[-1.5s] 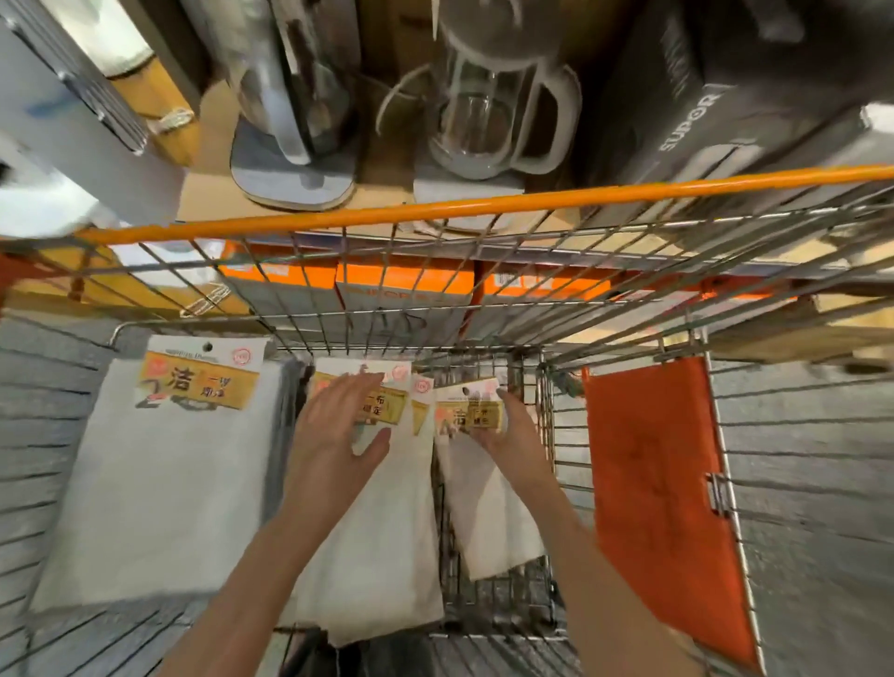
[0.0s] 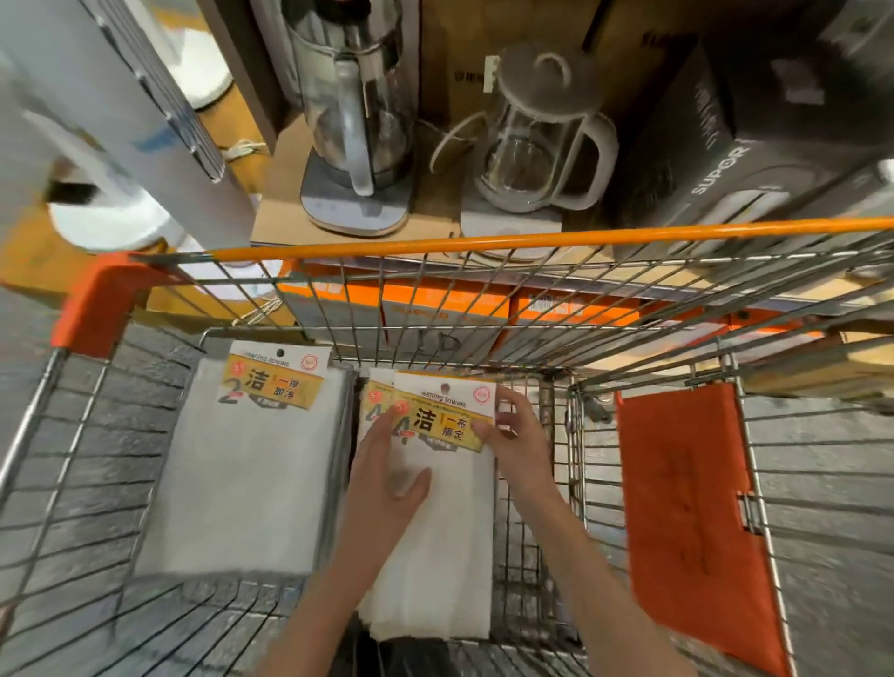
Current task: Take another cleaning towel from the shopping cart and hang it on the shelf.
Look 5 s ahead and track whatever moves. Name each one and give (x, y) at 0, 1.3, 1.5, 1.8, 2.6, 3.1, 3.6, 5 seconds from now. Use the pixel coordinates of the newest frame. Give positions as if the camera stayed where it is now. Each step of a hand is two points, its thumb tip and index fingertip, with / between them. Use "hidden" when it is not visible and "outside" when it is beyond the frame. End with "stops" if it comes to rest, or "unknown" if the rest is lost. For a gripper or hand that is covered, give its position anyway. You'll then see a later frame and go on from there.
white cleaning towel pack with yellow label: (437, 503) (420, 503) (419, 505) (417, 507) (416, 508) (412, 512) (476, 517) hidden
left hand: (432, 468)/(404, 401) (411, 473)/(376, 406) (410, 474)/(374, 407) (408, 477)/(368, 410) (409, 483)/(368, 412) (417, 489)/(371, 410) (488, 420)/(366, 302) unknown
right hand: (474, 428)/(486, 396) (423, 437)/(460, 394) (421, 442)/(458, 393) (421, 444)/(456, 393) (411, 447)/(447, 392) (416, 449)/(450, 394) (500, 424)/(571, 331) unknown

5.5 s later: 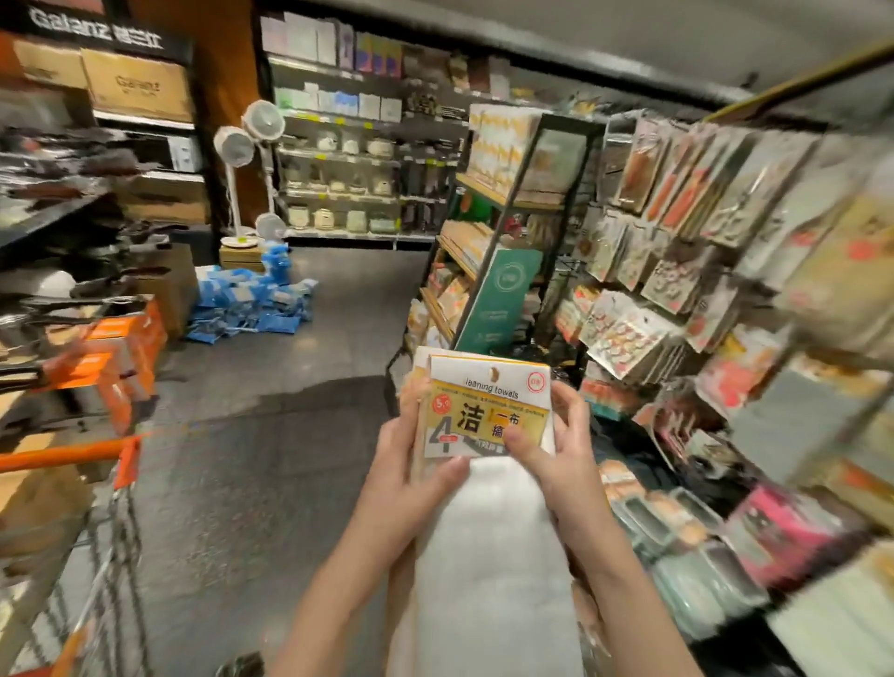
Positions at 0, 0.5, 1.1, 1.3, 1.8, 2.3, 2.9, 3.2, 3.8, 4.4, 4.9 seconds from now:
white cleaning towel pack with yellow label: (492, 530) (739, 546) (834, 518) (823, 510) (887, 551) (893, 611) (831, 620) (847, 639) (863, 603) stops
white cleaning towel pack with yellow label: hidden hidden hidden hidden hidden hidden (789, 553) (779, 544) (736, 505) (746, 515) (752, 525)
left hand: (471, 466)/(434, 377) (730, 472)/(672, 389) (838, 458)/(801, 391) (834, 449)/(789, 387) (882, 487)/(867, 439) (885, 536)/(863, 497) (836, 549)/(817, 511) (796, 534)/(798, 485) (741, 495)/(750, 451) (754, 508)/(762, 462) (758, 517)/(767, 473)
right hand: (495, 428)/(539, 382) (756, 457)/(791, 421) (854, 463)/outside (855, 455)/outside outside outside outside outside outside outside outside

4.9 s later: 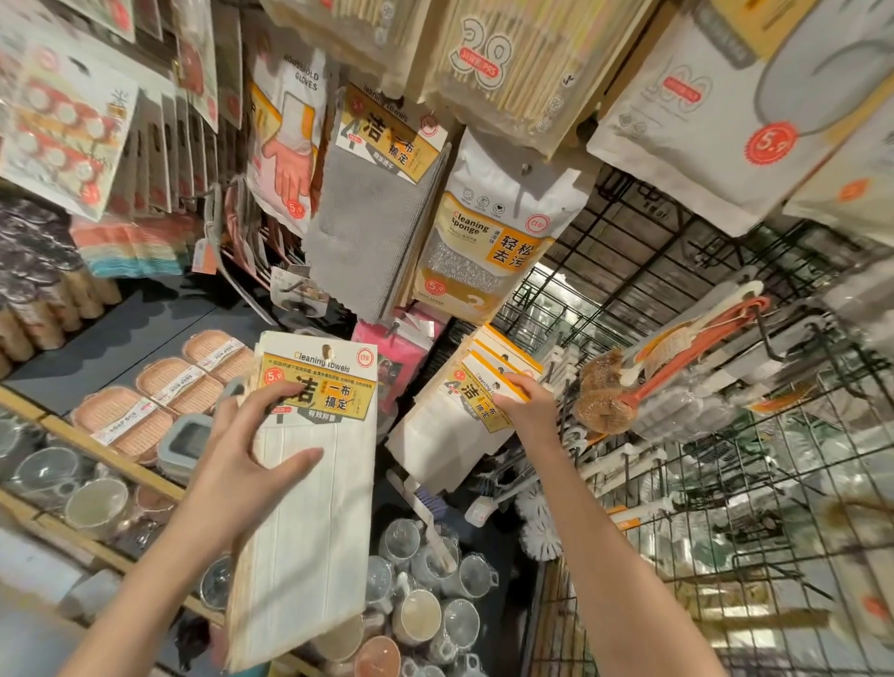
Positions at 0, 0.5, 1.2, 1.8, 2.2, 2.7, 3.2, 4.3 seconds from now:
white cleaning towel pack with yellow label: (307, 489) (309, 485) (337, 479) (369, 513) (360, 533) (368, 533) (419, 521) (448, 461)
white cleaning towel pack with yellow label: hidden hidden hidden hidden hidden hidden (312, 498) (309, 466)
left hand: (322, 449)/(309, 385) (322, 446)/(309, 382) (347, 436)/(337, 372) (375, 462)/(356, 374) (378, 469)/(361, 387) (379, 470)/(351, 426) (321, 444)/(312, 412) (304, 426)/(304, 393)
right hand: (496, 398)/(499, 377) (511, 385)/(514, 376) (499, 374)/(499, 366) (417, 402)/(430, 360) (425, 417)/(451, 383) (434, 418)/(460, 381) (481, 433)/(501, 399) (498, 412)/(509, 393)

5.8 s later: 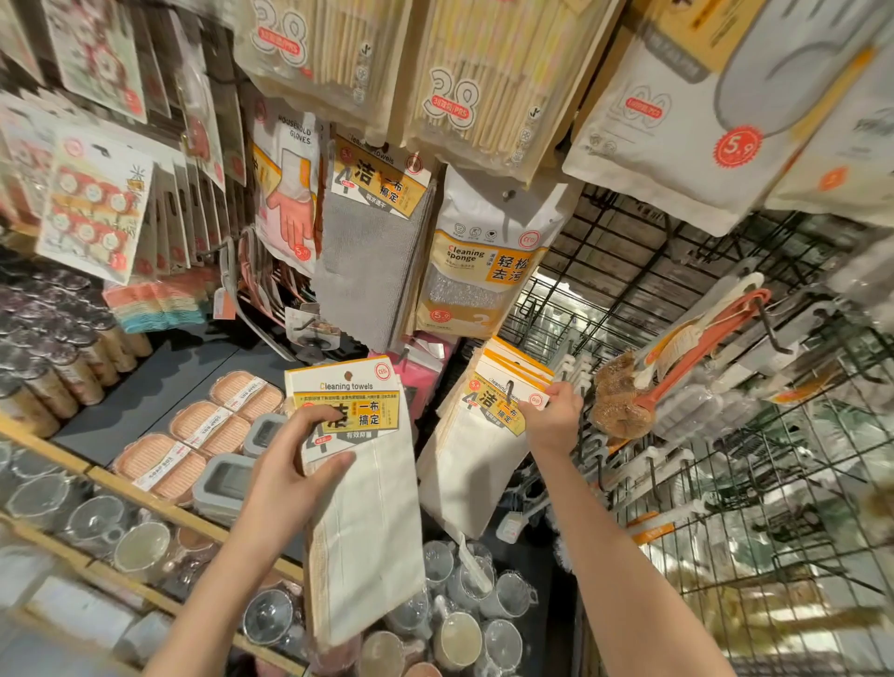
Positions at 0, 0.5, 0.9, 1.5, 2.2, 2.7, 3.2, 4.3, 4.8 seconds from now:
white cleaning towel pack with yellow label: (358, 496) (384, 518) (395, 524) (381, 529) (400, 509) (429, 518) (473, 464) (473, 460) (468, 456)
white cleaning towel pack with yellow label: hidden hidden hidden hidden (315, 556) (338, 517) (336, 499) (340, 494) (345, 499)
left hand: (353, 455)/(348, 420) (375, 472)/(353, 391) (386, 478)/(361, 383) (372, 485)/(335, 390) (328, 452)/(339, 422) (321, 448)/(351, 431) (310, 432)/(334, 412) (317, 432)/(339, 412) (324, 440)/(344, 420)
right hand: (520, 404)/(544, 395) (472, 390)/(475, 377) (410, 396)/(407, 362) (406, 412)/(425, 385) (438, 404)/(454, 383) (476, 423)/(483, 403) (512, 417)/(514, 402) (515, 408)/(521, 399) (513, 406)/(511, 394)

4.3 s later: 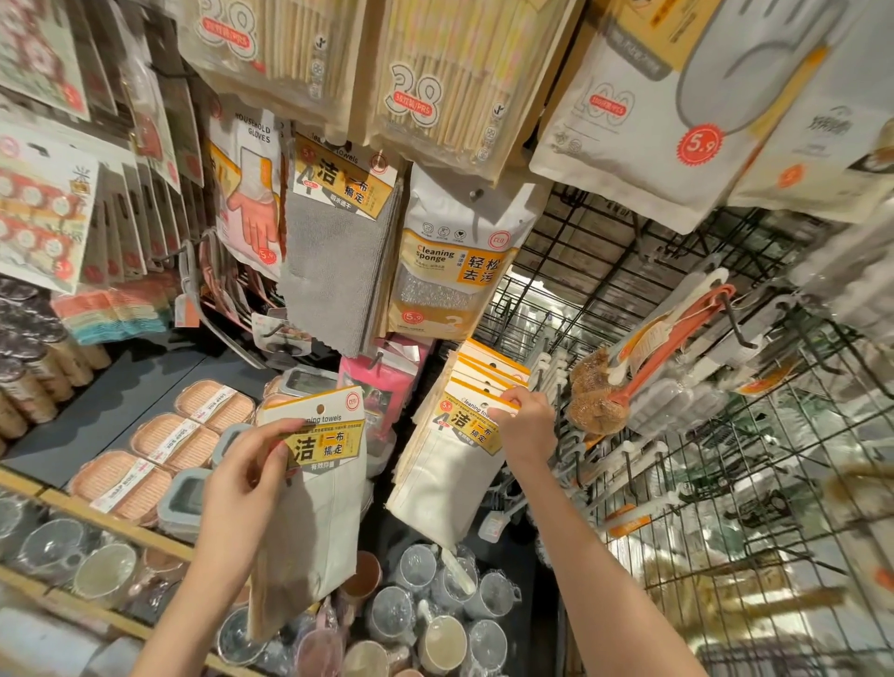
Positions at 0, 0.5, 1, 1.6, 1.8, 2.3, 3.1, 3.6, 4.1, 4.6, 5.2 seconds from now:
white cleaning towel pack with yellow label: (451, 463) (446, 460) (444, 460) (447, 460) (446, 461) (450, 455) (447, 447) (449, 415) (468, 416) (468, 416) hidden
white cleaning towel pack with yellow label: (310, 510) (316, 514) (319, 520) (316, 520) (314, 519) (324, 517) (310, 515) (320, 513) (370, 515) (393, 537) (444, 469)
left hand: (285, 445)/(307, 423) (293, 453)/(313, 431) (299, 462)/(321, 439) (295, 462)/(316, 441) (293, 459)/(314, 438) (303, 459)/(323, 437) (287, 458)/(310, 438) (300, 455)/(321, 435) (352, 451)/(372, 430) (373, 455)/(376, 418) (348, 456)/(364, 445)
right hand: (492, 409)/(498, 399) (490, 408)/(488, 395) (482, 402)/(489, 399) (483, 402)/(485, 392) (486, 402)/(484, 391) (492, 393)/(485, 387) (493, 410)/(496, 395) (497, 403)/(498, 390) (465, 411)/(466, 392) (434, 452)/(430, 430) (492, 422)/(491, 407)

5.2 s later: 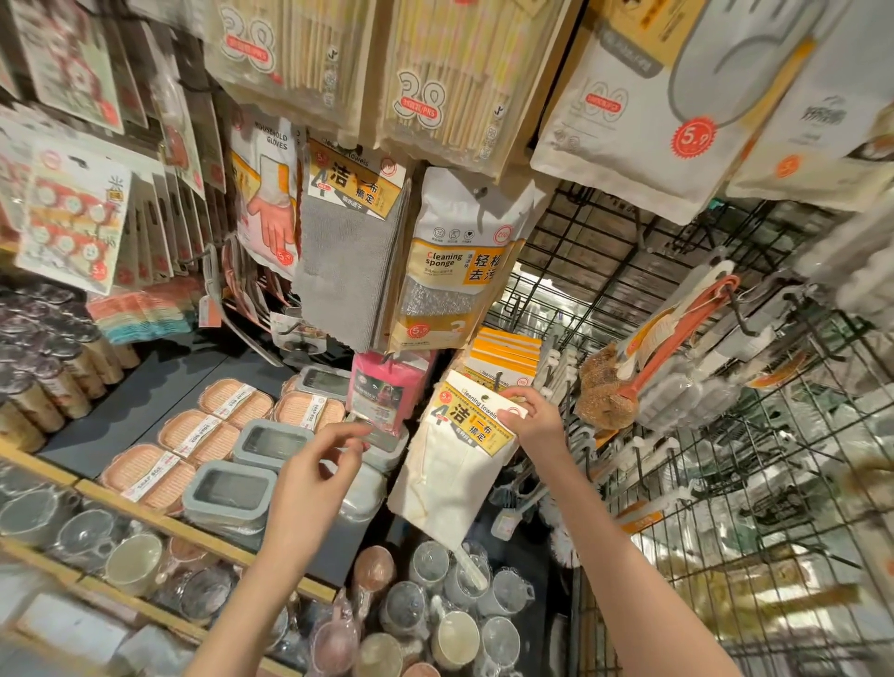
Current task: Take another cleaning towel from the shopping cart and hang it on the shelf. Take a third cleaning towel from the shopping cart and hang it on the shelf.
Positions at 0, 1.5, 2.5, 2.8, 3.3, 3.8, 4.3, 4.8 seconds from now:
white cleaning towel pack with yellow label: (454, 461) (480, 431) (502, 461) (502, 461) hidden hidden hidden hidden
left hand: (360, 442)/(375, 430) (341, 435)/(357, 427) (341, 537)/(342, 498) outside unknown
right hand: (500, 414)/(499, 399) (509, 387)/(524, 380) (447, 441)/(443, 395) outside/(200, 604) unknown

